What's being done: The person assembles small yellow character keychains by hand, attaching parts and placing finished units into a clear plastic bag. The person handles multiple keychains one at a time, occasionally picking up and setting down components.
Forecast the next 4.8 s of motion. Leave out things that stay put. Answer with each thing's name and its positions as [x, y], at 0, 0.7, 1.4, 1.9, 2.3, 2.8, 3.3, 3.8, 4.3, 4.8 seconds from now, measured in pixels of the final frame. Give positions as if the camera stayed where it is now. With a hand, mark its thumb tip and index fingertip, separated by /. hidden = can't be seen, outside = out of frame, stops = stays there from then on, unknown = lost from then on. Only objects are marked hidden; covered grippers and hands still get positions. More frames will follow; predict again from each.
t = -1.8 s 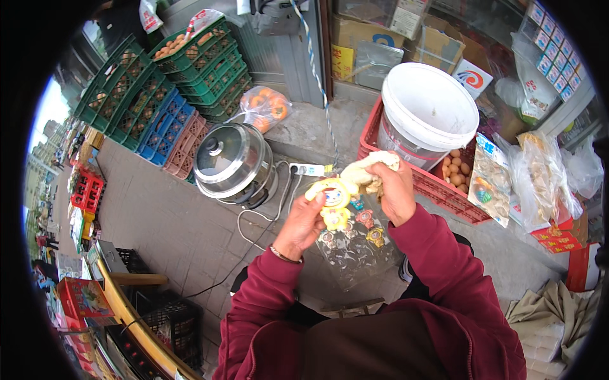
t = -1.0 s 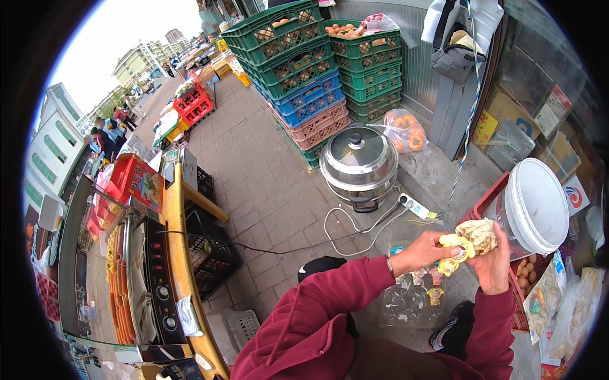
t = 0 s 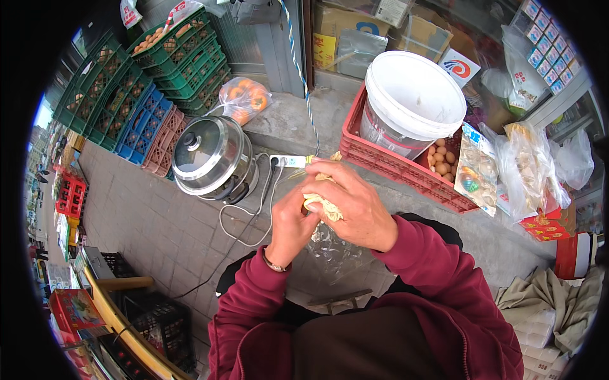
yellow cartoon character keychain: [319, 193] [314, 197] [317, 195] [313, 192] [316, 204] [316, 208] [313, 208] [310, 187] [322, 195] [296, 176]
crumpled cream cloth: [324, 203] [330, 199] [336, 186] [336, 184] [333, 193] [336, 209] [338, 195] [368, 155] [342, 179] [372, 179]
left hand: [325, 203]/[316, 174] [329, 207]/[316, 178] [322, 198]/[311, 169] [318, 199]/[307, 169] [325, 208]/[315, 171] [328, 204]/[304, 161] [329, 209]/[307, 163] [300, 185]/[311, 170] [312, 194]/[314, 172] [273, 170]/[298, 158]
right hand: [323, 196]/[321, 181] [326, 198]/[321, 176] [326, 191]/[326, 170] [323, 193]/[323, 174] [324, 193]/[320, 170] [335, 196]/[333, 181] [330, 193]/[329, 180] [354, 152]/[360, 137] [332, 178]/[334, 167] [361, 191]/[356, 178]

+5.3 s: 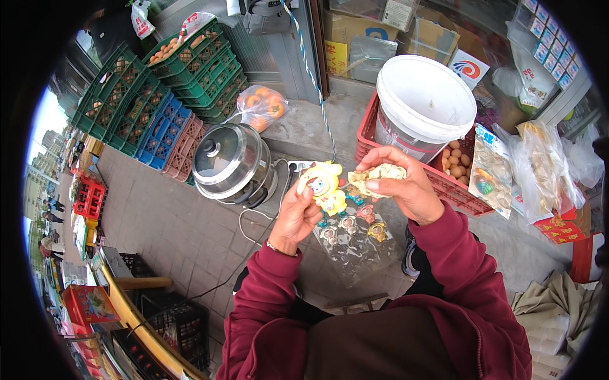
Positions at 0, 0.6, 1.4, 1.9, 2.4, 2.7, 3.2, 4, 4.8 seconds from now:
yellow cartoon character keychain: [324, 187] [334, 196] [334, 201] [313, 184] [325, 251] [321, 271] [321, 265] stops
crumpled cream cloth: [379, 177] [343, 174] [342, 187] [391, 179] [396, 193] [410, 195] [406, 195] [405, 201] [406, 200]
left hand: [305, 184]/[322, 167] [318, 185]/[330, 176] [312, 179]/[327, 179] [292, 172]/[317, 173] [307, 241]/[329, 244] [306, 262]/[322, 267] [309, 255]/[322, 261] stops
right hand: [372, 181]/[368, 165] [350, 189]/[333, 167] [351, 190]/[340, 171] [383, 182]/[379, 172] [387, 178]/[382, 178] [405, 178]/[401, 182] [404, 181]/[400, 184] [402, 187]/[397, 188] [403, 188]/[397, 189]

